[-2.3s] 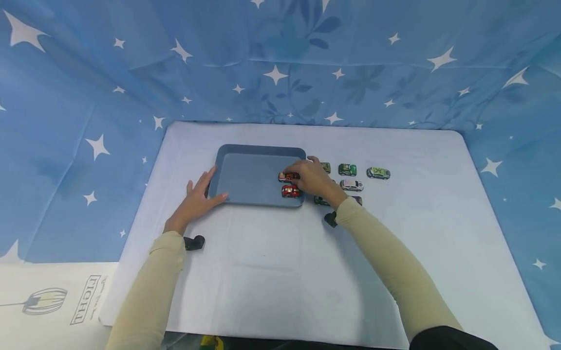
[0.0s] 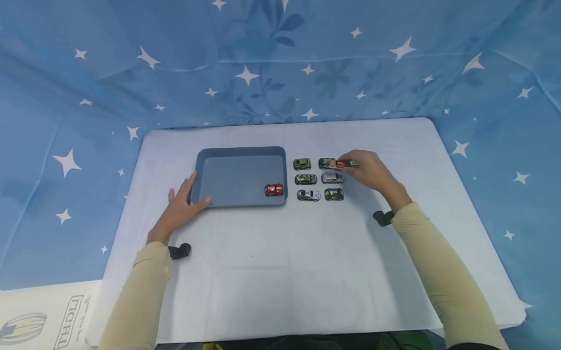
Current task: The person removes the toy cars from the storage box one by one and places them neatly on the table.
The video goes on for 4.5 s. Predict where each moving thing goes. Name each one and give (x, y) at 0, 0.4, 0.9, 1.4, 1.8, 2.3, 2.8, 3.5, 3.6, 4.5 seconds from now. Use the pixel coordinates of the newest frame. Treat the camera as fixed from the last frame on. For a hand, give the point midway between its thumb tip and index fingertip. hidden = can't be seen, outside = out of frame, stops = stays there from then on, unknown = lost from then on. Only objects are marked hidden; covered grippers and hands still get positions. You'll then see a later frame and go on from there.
orange toy car: (338, 163) (354, 168) (358, 177) stops
right hand: (346, 166) (362, 169) (368, 177) (368, 180) (369, 180) (372, 175) (366, 165) (306, 165) (296, 166) (265, 174)

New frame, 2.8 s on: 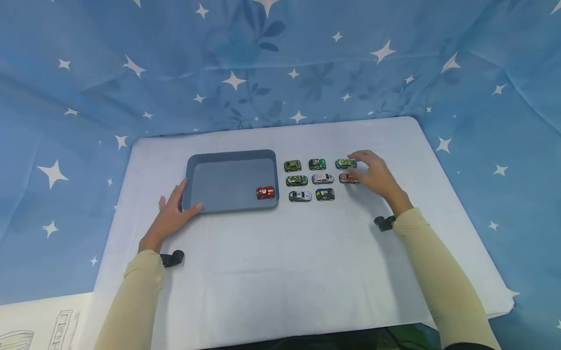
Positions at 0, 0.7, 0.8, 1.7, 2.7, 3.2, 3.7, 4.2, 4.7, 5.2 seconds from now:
red toy car: (266, 193) (266, 193) (266, 193) (266, 193) (263, 190) (263, 190) (261, 190) (262, 186) (273, 180) (292, 180)
right hand: (354, 164) (296, 166) (285, 168) (256, 177) (260, 192) (261, 194) (260, 192) (261, 186) (273, 183) (293, 182)

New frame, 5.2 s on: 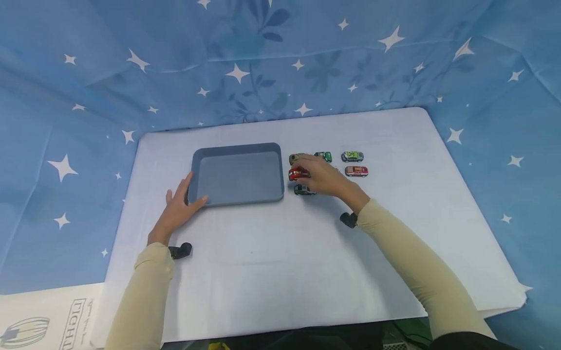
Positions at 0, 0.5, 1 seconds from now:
red toy car: (298, 174) (320, 175) (340, 174)
right hand: (298, 176) (321, 176) (341, 176)

